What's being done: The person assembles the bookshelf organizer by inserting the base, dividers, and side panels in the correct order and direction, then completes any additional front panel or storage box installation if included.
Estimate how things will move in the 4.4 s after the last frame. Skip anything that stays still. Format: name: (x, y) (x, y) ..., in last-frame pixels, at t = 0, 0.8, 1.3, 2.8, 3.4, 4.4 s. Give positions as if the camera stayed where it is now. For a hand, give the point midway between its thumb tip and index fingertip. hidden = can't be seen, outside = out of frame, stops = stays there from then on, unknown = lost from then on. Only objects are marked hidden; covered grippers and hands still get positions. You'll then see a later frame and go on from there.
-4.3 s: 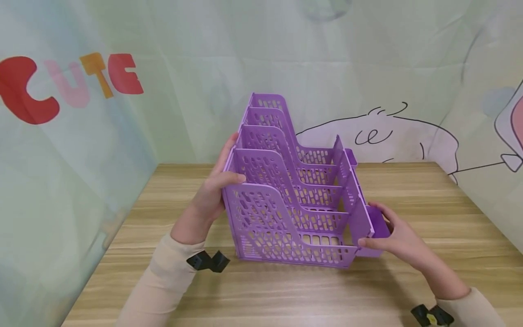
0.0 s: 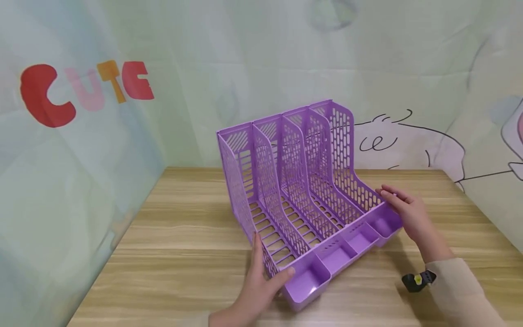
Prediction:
purple slotted file rack: (294, 184) (304, 168) stops
purple front panel with storage compartments: (346, 251) (328, 241) (325, 239) (322, 241) stops
left hand: (264, 244) (249, 217) (244, 218) (243, 219) stops
right hand: (369, 189) (367, 194) (370, 193) (360, 195) (360, 198) (360, 200)

